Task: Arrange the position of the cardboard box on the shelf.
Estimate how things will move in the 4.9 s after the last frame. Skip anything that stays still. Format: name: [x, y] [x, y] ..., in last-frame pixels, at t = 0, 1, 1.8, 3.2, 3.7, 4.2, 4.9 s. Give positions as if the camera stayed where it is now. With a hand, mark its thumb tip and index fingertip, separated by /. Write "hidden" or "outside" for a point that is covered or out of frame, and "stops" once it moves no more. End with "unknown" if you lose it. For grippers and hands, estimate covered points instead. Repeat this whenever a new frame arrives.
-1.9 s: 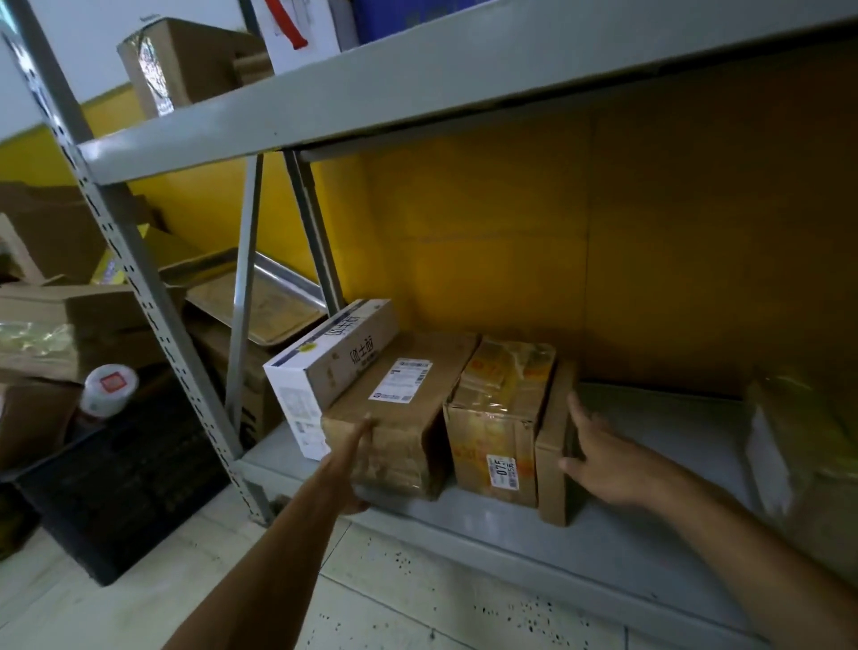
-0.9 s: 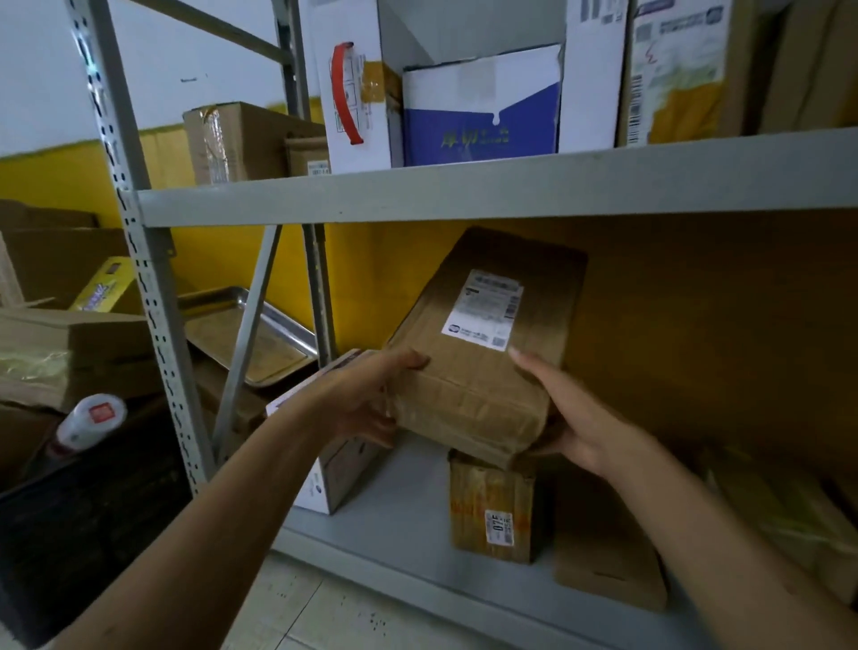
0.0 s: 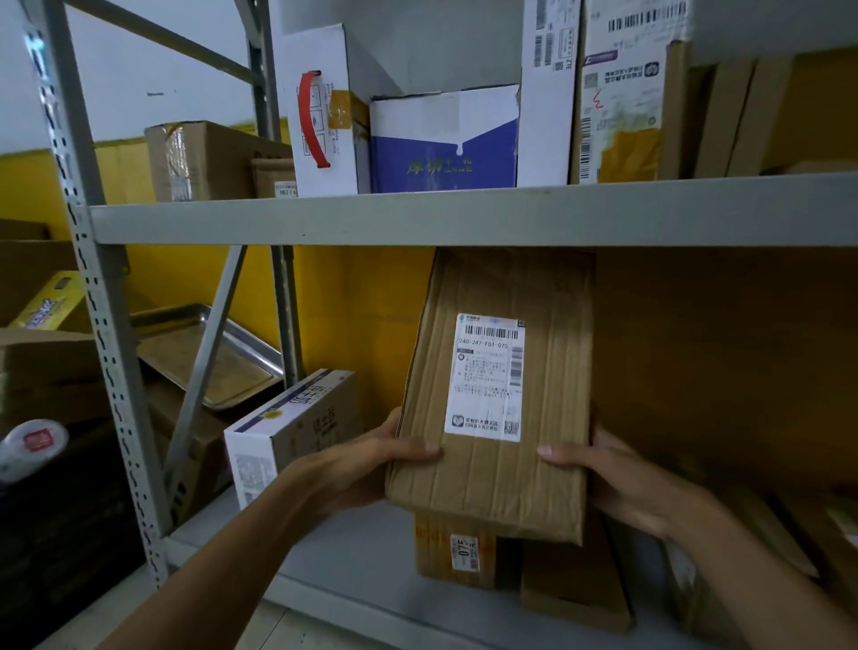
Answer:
long brown cardboard box with white label: [496, 391] [466, 358] [356, 487] stops
white milk carton with blue stripe: [291, 432] [291, 432] [282, 430] [412, 350] [447, 360] [483, 369] [324, 357]
left hand: [448, 461]/[444, 422] [402, 455]/[407, 360] [312, 438]/[282, 393] [344, 407]/[348, 401] unknown
right hand: [547, 470]/[535, 411] [453, 431]/[446, 420] [416, 457]/[437, 454] [468, 372]/[483, 340] unknown

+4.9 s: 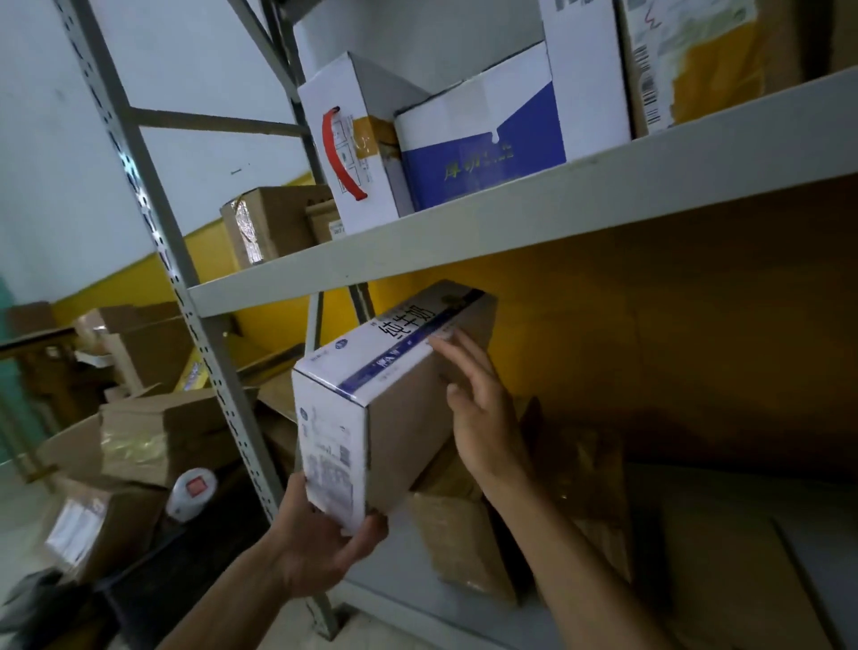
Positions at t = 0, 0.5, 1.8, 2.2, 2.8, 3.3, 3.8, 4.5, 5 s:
white milk carton with blue stripe: [389, 395] [337, 395] [404, 475] stops
pink packaging box: [361, 468] [361, 468] [377, 457] [368, 432] [444, 360] [487, 375] [529, 365] outside hidden
left hand: [338, 458]/[384, 489] [283, 419]/[307, 431] [395, 483]/[374, 454] [367, 448]/[363, 432] [397, 372]/[381, 339] [432, 430]/[473, 397] [513, 458]/[459, 348] outside unknown
right hand: [452, 384]/[423, 340] [407, 424]/[406, 397] [447, 472]/[449, 437] [366, 431]/[375, 402] [464, 350]/[471, 351] [509, 386]/[541, 339] [581, 371]/[558, 374] outside unknown

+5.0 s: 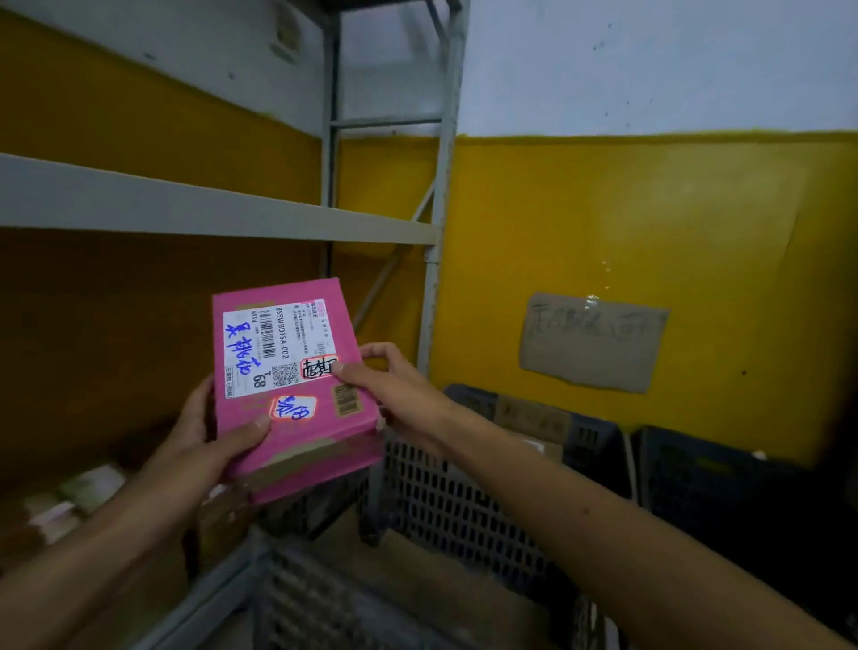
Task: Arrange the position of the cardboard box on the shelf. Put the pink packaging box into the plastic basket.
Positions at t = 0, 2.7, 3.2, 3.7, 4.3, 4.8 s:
left hand: [289, 409]/[241, 358] outside unknown

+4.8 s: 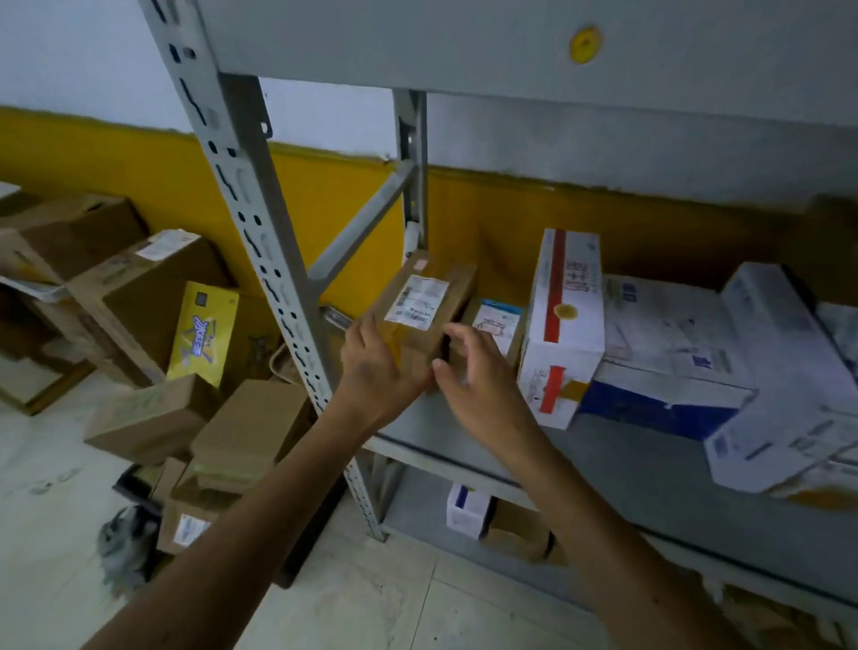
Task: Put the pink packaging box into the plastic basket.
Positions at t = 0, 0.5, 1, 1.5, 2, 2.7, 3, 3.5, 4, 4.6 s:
brown cardboard box with yellow tape: [416, 315] [418, 308] [499, 375] [517, 423] [421, 309] [414, 313] [406, 325] [368, 274] hidden hidden
small cardboard box with blue-topped label: [493, 330] [493, 330] [493, 330] [493, 330] [493, 330] [491, 317] [491, 336] [467, 302] [513, 316] [502, 319]
left hand: [446, 361]/[371, 314] [440, 326]/[368, 293] [443, 331]/[415, 277] [481, 397]/[452, 338] [431, 331]/[369, 260] [402, 379]/[425, 328] [398, 375]/[418, 343] [445, 293]/[426, 263] [527, 357]/[477, 257] [451, 298]/[493, 292]
right hand: [435, 357]/[442, 322] [430, 328]/[438, 320] [519, 402]/[532, 345] [575, 486]/[558, 404] [460, 307]/[463, 304] [449, 343]/[447, 336] [482, 377]/[488, 336] [463, 335]/[472, 298] [517, 306]/[527, 291] [515, 312]/[590, 260]

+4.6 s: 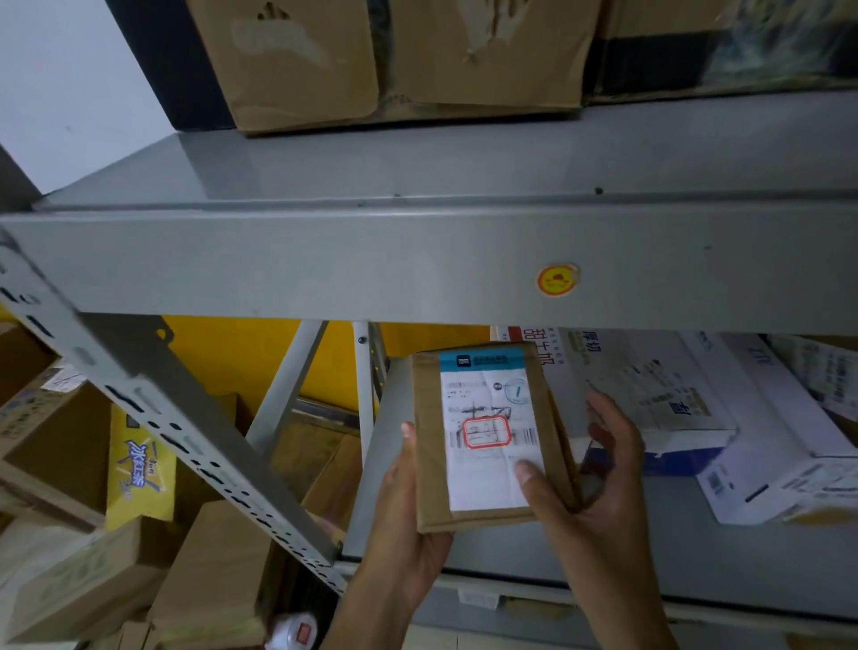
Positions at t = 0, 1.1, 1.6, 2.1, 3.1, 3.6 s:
small cardboard box with blue-topped label: [485, 436] hidden outside outside outside outside

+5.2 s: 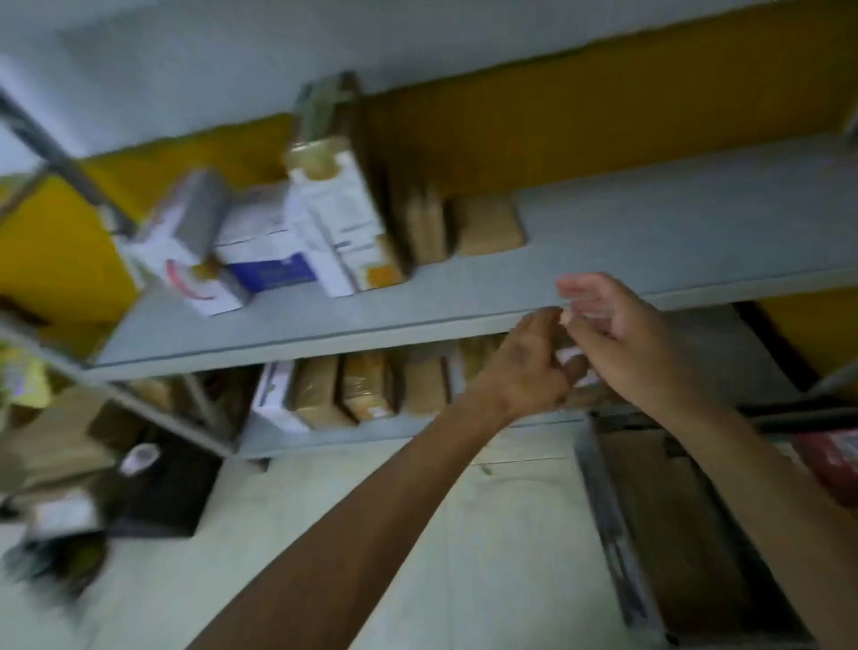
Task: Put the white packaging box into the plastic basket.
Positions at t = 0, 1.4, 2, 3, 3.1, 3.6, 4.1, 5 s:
white milk carton with red stripe and handle: [188, 244] [106, 219] [129, 227] [45, 233] [53, 242] [74, 235] [68, 248] [61, 250]
left hand: [580, 361]/[567, 333] [78, 240]/[61, 223] [116, 213]/[118, 214] outside outside [41, 311]/[25, 257] [69, 239]/[52, 239] [190, 219]/[205, 252]
right hand: [560, 314]/[553, 284] [96, 226]/[97, 201] [120, 219]/[132, 204] [91, 241]/[117, 239] [116, 251]/[137, 244] [82, 231]/[80, 248] [126, 243]/[132, 233] [238, 253]/[301, 224]

